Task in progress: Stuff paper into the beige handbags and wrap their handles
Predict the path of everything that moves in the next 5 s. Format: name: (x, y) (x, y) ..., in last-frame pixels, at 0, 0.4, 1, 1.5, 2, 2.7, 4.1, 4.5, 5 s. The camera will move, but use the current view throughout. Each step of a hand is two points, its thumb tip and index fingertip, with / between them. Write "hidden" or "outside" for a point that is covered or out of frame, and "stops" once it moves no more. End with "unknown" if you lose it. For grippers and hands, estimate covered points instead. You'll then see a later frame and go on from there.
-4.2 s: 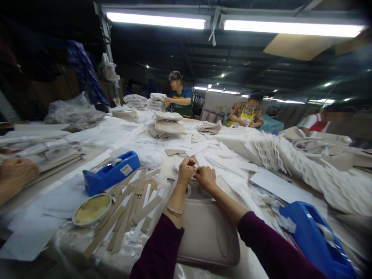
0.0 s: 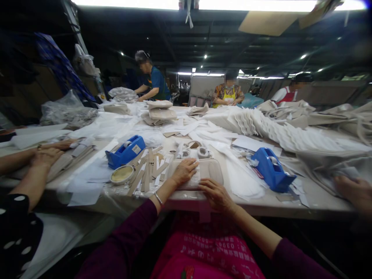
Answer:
translucent white wrapping strip: (198, 177) (199, 187) (194, 187) (193, 186) (193, 172) (195, 172) (199, 160) (199, 162) (197, 163)
piece of clear tape: hidden hidden hidden hidden hidden hidden (298, 169) (298, 185) (202, 157)
left hand: (196, 171)/(199, 164) (196, 172)/(199, 165) (198, 176)/(200, 166) (198, 177)/(199, 165) (188, 180)/(194, 175) (196, 184)/(197, 172) stops
right hand: (207, 195)/(197, 188) (209, 208)/(200, 202) (196, 211)/(187, 209) (192, 203)/(185, 205) (194, 164)/(194, 167) (194, 163)/(195, 163) (301, 171)/(300, 171) (302, 187)/(303, 190) (213, 163)/(212, 167)

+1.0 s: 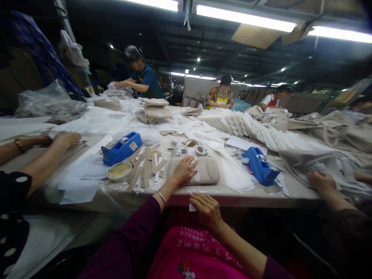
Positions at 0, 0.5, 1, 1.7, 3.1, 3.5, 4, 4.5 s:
translucent white wrapping strip: (195, 182) (194, 181) (193, 168) (194, 168) (198, 157) (198, 159) (196, 160) (191, 164)
piece of clear tape: hidden hidden hidden hidden (283, 164) (282, 178) (202, 154) (191, 163)
left hand: (196, 172)/(198, 163) (197, 173)/(198, 162) (188, 176)/(194, 171) (195, 179)/(196, 168) (194, 177)/(200, 166) (195, 178)/(200, 166) (196, 179)/(199, 168) (196, 179)/(196, 169)
right hand: (198, 203)/(189, 202) (195, 195)/(188, 197) (194, 161)/(193, 163) (193, 160)/(194, 161) (285, 166)/(284, 167) (286, 180)/(286, 183) (211, 159)/(211, 163) (192, 158)/(192, 158)

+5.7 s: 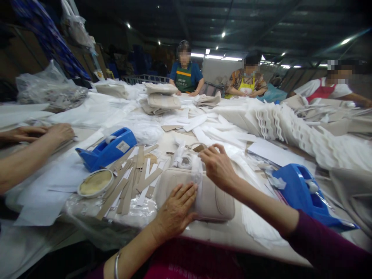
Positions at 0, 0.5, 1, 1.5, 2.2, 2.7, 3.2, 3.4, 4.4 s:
translucent white wrapping strip: (197, 177) (197, 184) (197, 183) (199, 181) (198, 184) (193, 186) stops
piece of clear tape: hidden hidden hidden (357, 196) (343, 221) (192, 181) (190, 178) hidden hidden
left hand: (195, 214)/(200, 194) (194, 214)/(200, 195) (193, 208)/(201, 192) (195, 210)/(202, 193) (193, 210)/(200, 195) (195, 212)/(198, 194) (195, 214)/(198, 195) (195, 213)/(198, 195) (171, 185)/(174, 173)
right hand: (204, 160)/(199, 160) (201, 172)/(198, 163) unknown

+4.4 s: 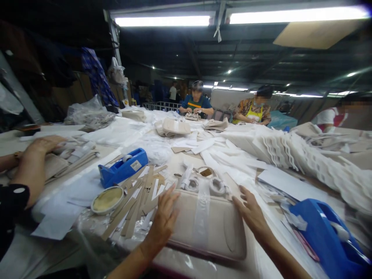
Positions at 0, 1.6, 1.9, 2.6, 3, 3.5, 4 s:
beige handbag: (203, 219) (207, 240) (215, 242) (236, 231) (242, 230) (229, 216) (217, 206)
translucent white wrapping strip: (202, 213) (206, 232) (212, 242) (221, 231) (228, 227) hidden hidden
left hand: (178, 209)/(182, 196) (180, 208)/(177, 202) (222, 195)/(232, 192) (252, 207)/(243, 215) (249, 203)/(246, 213) (247, 208)/(241, 214) (240, 210)/(236, 214)
right hand: (233, 195)/(237, 185) (237, 211)/(229, 217) unknown

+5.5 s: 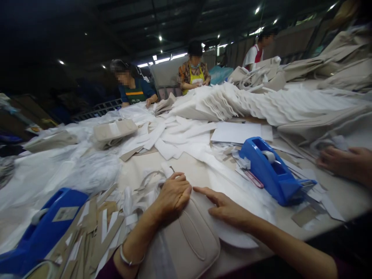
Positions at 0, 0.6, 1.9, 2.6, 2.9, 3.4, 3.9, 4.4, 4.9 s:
beige handbag: (177, 236) (178, 241) (175, 244) (177, 242) (177, 241) (168, 257) (168, 247) (182, 250) (163, 270)
translucent white wrapping strip: (161, 252) (165, 257) (165, 256) (167, 255) (168, 256) (165, 264) (166, 240) (178, 241) hidden
left hand: (190, 189)/(187, 200) (193, 192)/(198, 196) (196, 195)/(197, 199) (197, 194)/(197, 198) (197, 192)/(193, 199) (197, 197)/(199, 192) (131, 193)/(127, 184) (147, 237)/(135, 230) (152, 247)/(145, 230)
right hand: (215, 214)/(194, 188) (198, 212)/(184, 194) (205, 211)/(208, 207) (210, 217)/(211, 219) (206, 219)/(205, 221) (181, 183)/(191, 166) (171, 197)/(183, 180) (186, 197)/(194, 181) (124, 240)/(127, 239)

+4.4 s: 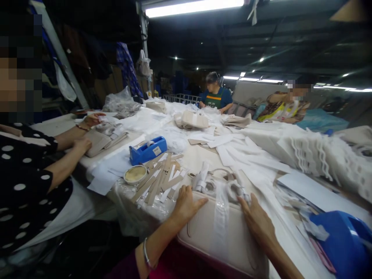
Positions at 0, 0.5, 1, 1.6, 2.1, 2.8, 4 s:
beige handbag: (221, 229) (215, 224) (209, 214) (213, 218) (217, 202) (221, 199) (213, 220)
white foam sheet: hidden hidden hidden hidden hidden (233, 158) (180, 233)
left hand: (205, 199)/(195, 189) (207, 207)/(201, 194) (198, 213)/(195, 197) (203, 219)/(203, 203) (194, 207)/(192, 206) (227, 155)/(235, 157) (200, 197)/(202, 186)
right hand: (242, 200)/(250, 196) (196, 188)/(193, 189) (190, 192)/(196, 199) (191, 189)/(199, 199) (191, 192)/(197, 199) (188, 195)/(196, 196) (196, 187)/(204, 197)

